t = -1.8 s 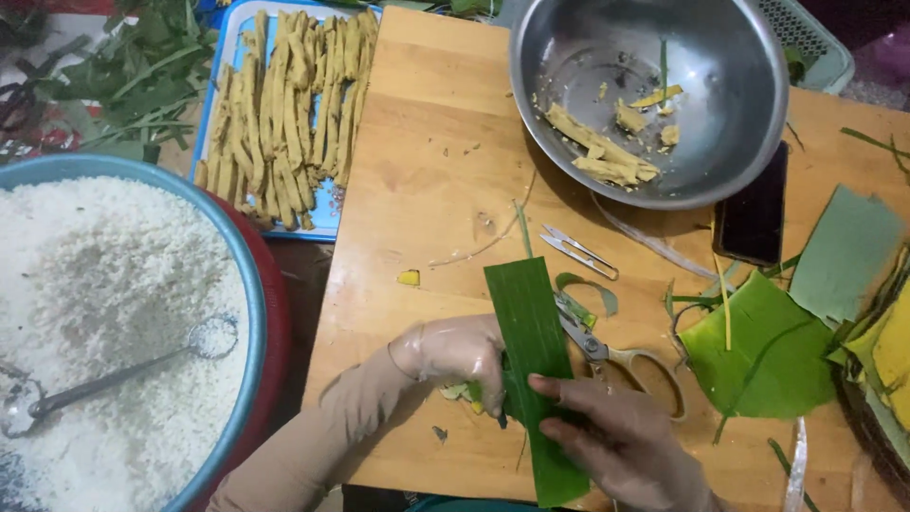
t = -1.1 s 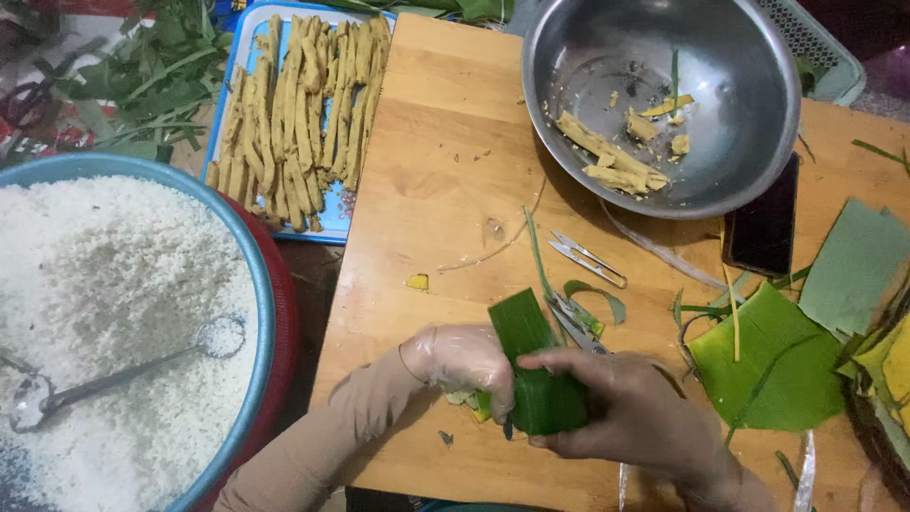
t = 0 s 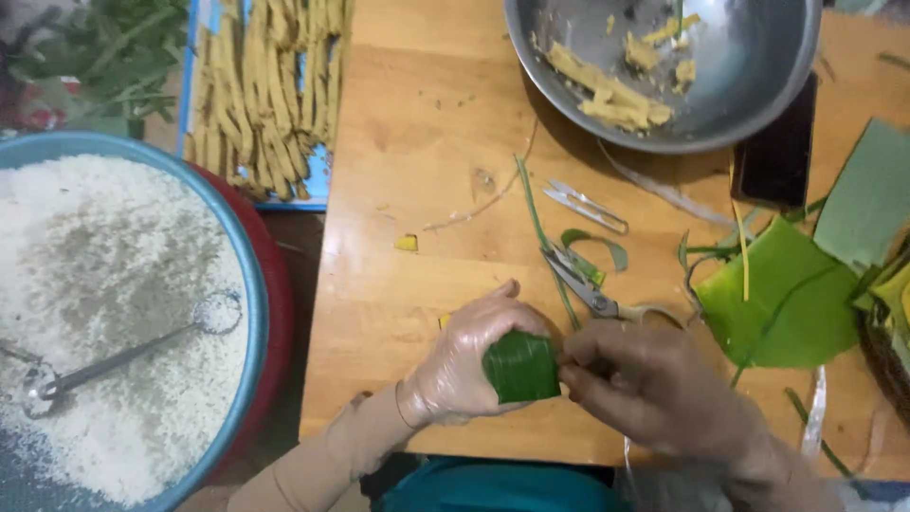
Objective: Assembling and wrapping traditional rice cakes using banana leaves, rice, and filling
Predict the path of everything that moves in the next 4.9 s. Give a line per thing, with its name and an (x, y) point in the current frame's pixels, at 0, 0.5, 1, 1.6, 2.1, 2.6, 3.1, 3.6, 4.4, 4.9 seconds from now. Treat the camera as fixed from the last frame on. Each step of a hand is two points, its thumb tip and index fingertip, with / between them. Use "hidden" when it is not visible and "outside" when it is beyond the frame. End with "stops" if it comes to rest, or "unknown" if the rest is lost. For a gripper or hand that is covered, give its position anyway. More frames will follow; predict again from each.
banana-leaf wrapped rice cake: (518, 366) (518, 365) (520, 366) (524, 353) (523, 348) (536, 363) (534, 341) (534, 335) hidden hidden
green banana leaf strip: (522, 366) (519, 366) (522, 368) (530, 355) (590, 370) (561, 368) (554, 336) (557, 327) hidden hidden
translucent plastic string: (627, 455) (627, 455) (554, 436) (595, 300) (588, 313) (526, 367) (523, 353) hidden hidden hidden
left hand: (550, 389)/(542, 342) (558, 378)/(540, 338) (554, 386)/(540, 336) (544, 380)/(553, 312) (544, 380)/(571, 345) (589, 370)/(567, 334) (579, 360)/(551, 318) (547, 341)/(536, 301) (566, 367)/(554, 356) (558, 380)/(544, 383)
right hand: (562, 376)/(570, 377) (645, 304)/(673, 303) (649, 509)/(641, 505) (607, 323)/(560, 311) (536, 311)/(502, 293) (598, 406)/(608, 408) (531, 422)/(513, 385) (524, 382)/(534, 349) (575, 386)/(559, 373) (566, 383)/(571, 366)

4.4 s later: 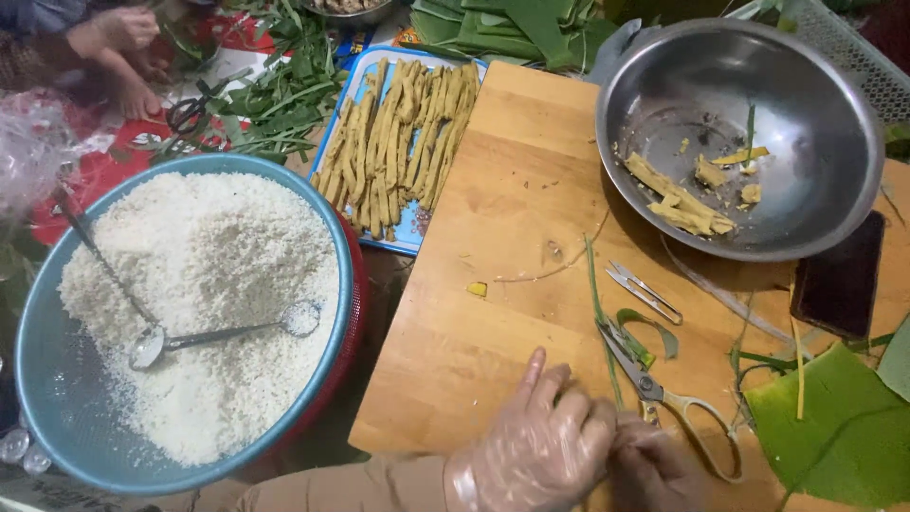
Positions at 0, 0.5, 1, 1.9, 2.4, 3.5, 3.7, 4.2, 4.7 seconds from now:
banana-leaf wrapped rice cake: hidden hidden hidden (595, 440) (569, 434) (577, 431) (580, 432) (578, 435) (576, 438)
translucent plastic string: hidden hidden hidden (648, 434) (601, 437) outside outside (591, 493) (579, 478)
left hand: (612, 420)/(602, 409) (601, 435)/(587, 436) (616, 460)/(618, 444) (627, 463)/(628, 436) (580, 466)/(578, 447) (585, 473)/(579, 462) (611, 498)/(591, 439) (594, 463)/(584, 449) (583, 474)/(584, 452)

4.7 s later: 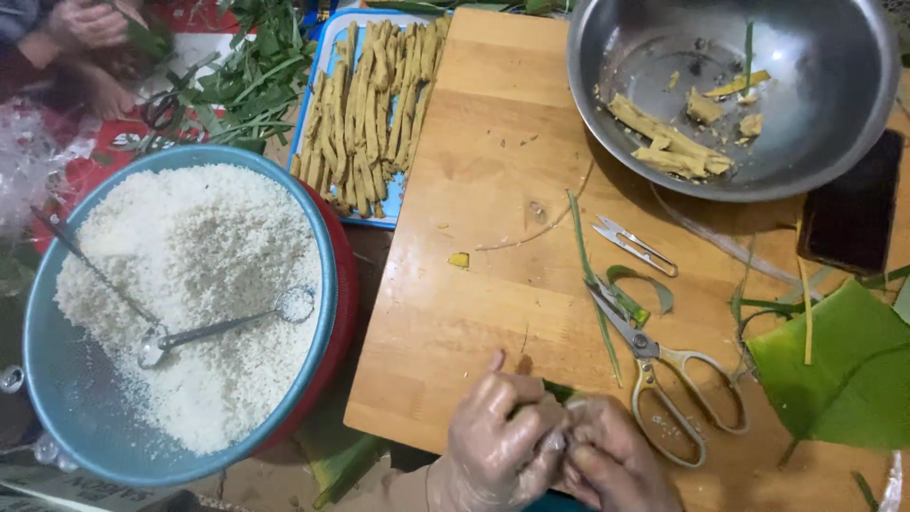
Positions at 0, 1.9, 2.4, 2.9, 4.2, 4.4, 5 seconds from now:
banana-leaf wrapped rice cake: (552, 401) (573, 419) (573, 411) (568, 412) (558, 404) (538, 392) (531, 391)
small silver thread snips: (636, 246) (636, 246) (636, 246) (636, 246) (636, 246) (636, 246) (582, 319)
translucent plastic string: (555, 441) (612, 451) (602, 419) (641, 426) (570, 394) (633, 404) (567, 365)
left hand: (556, 438)/(562, 414) (551, 410)/(552, 400) (554, 415)/(558, 404) (559, 427)/(556, 412) (540, 405)/(542, 398) (512, 338)/(524, 333) (536, 322)/(556, 318)
right hand: (567, 446)/(561, 441) (783, 493)/(806, 401) (573, 459)/(574, 424) (578, 452)/(574, 434) (559, 437)/(555, 450) (612, 352)/(601, 333) (605, 325)/(576, 318)

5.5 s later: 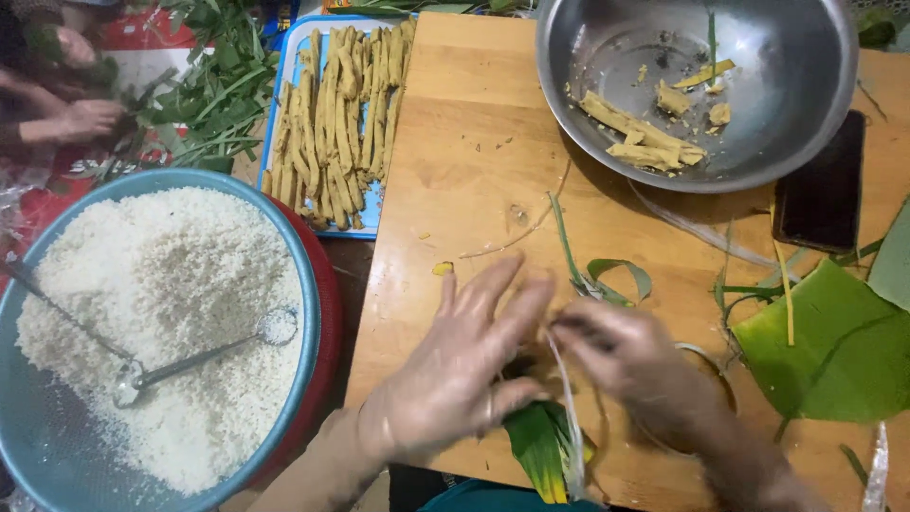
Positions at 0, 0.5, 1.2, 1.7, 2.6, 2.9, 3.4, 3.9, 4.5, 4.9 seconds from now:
banana-leaf wrapped rice cake: (529, 424) (529, 401) (538, 398) (557, 414) (544, 412) (554, 423) (545, 448) (547, 432) (541, 410) (531, 408)
large gold-handled scissors: hidden (637, 342) (625, 408) (627, 435) (651, 352) stops
small silver thread snips: (669, 261) (755, 207) stops
curled leaf scrap: (623, 267) (623, 267) (616, 340) (612, 342) (591, 340) stops
left hand: (525, 378)/(546, 288) (527, 416)/(567, 392) (566, 414)/(572, 385) (583, 442)/(594, 434) (571, 457)/(561, 385) (586, 424)/(571, 375) (584, 455)/(560, 376) (572, 419)/(571, 395) (545, 428)/(555, 382) (534, 427)/(541, 395)
right hand: (560, 341)/(546, 322) (657, 407)/(672, 352) (624, 490)/(624, 363) (620, 478)/(622, 423) (618, 428)/(628, 382) (603, 451)/(587, 430) (599, 448)/(582, 400) (569, 441)/(576, 401) (554, 420)/(569, 393) (563, 432)/(565, 408)

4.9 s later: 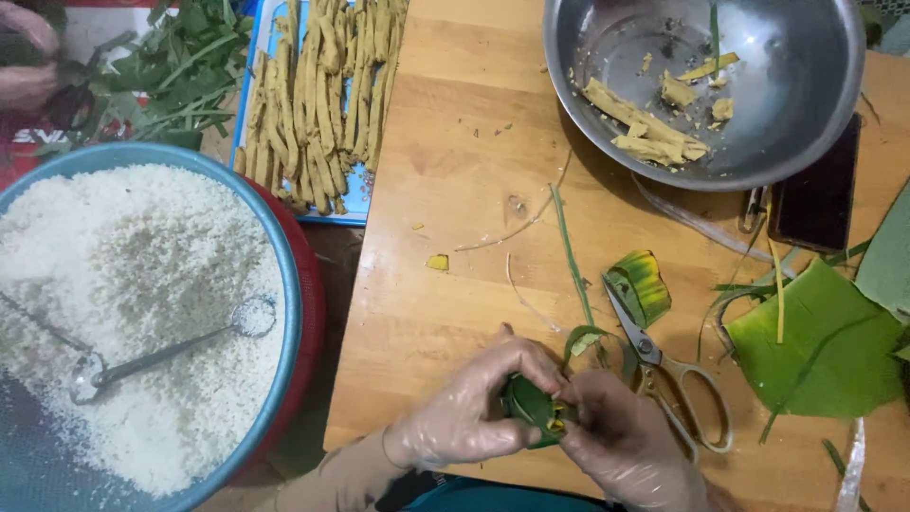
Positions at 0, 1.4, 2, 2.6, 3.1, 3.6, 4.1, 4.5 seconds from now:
banana-leaf wrapped rice cake: (535, 407) (534, 392) (541, 398) (515, 391) (511, 395) (516, 394) (538, 404) (541, 411)
green banana leaf strip: hidden outside (779, 346) (567, 410) (549, 396) (541, 382) (544, 418) (545, 418)
left hand: (543, 429)/(549, 395) (531, 415)/(527, 365) (540, 418)/(533, 374) (537, 420)/(523, 382) (531, 421)/(512, 383) (531, 417)/(514, 370) (554, 440)/(568, 381) (548, 423)/(565, 392)
right hand: (564, 430)/(566, 405) (873, 211)/(902, 235) (742, 412)/(772, 371) (563, 451)/(557, 427) (549, 453)/(547, 408) (538, 449)/(536, 388) (536, 417)/(531, 395) (538, 423)/(564, 334)

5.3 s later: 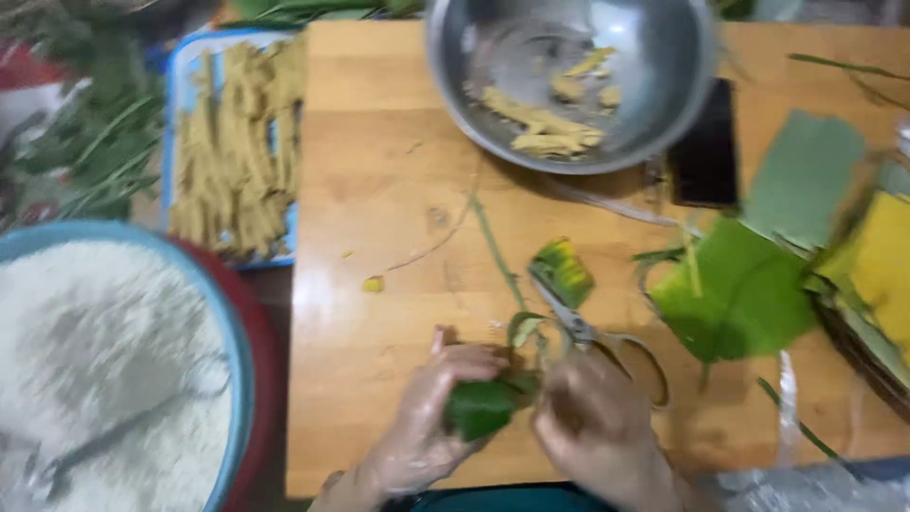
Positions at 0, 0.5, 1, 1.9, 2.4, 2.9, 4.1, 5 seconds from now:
banana-leaf wrapped rice cake: (479, 407) (473, 406) (494, 377) (491, 391) (499, 393) (507, 382) (484, 358) (505, 374)
green banana leaf strip: (479, 407) (479, 405) (497, 376) hidden hidden hidden hidden hidden
green banana leaf strip: hidden (798, 168) (796, 192) (511, 386) (498, 369) (500, 359) (483, 356) (503, 374)
translucent plastic string: (577, 426) (577, 426) (577, 426) (577, 426) (577, 426) (577, 426) (577, 426) (602, 382)
curled leaf scrap: (526, 327) (526, 327) (526, 327) (526, 327) (526, 327) hidden hidden (579, 316)
left hand: (495, 429)/(497, 381) (506, 412)/(495, 376) (501, 414)/(519, 365) (466, 409)/(521, 358) (468, 410)/(505, 382) (466, 397)/(476, 382) (503, 373)/(493, 329) (504, 373)/(515, 344)
right hand: (541, 398)/(550, 403) (781, 180)/(779, 195) (774, 252)/(795, 240) (527, 423)/(521, 387) (528, 433)/(501, 361) (513, 405)/(477, 352) (501, 370)/(498, 303) (678, 329)/(675, 298)

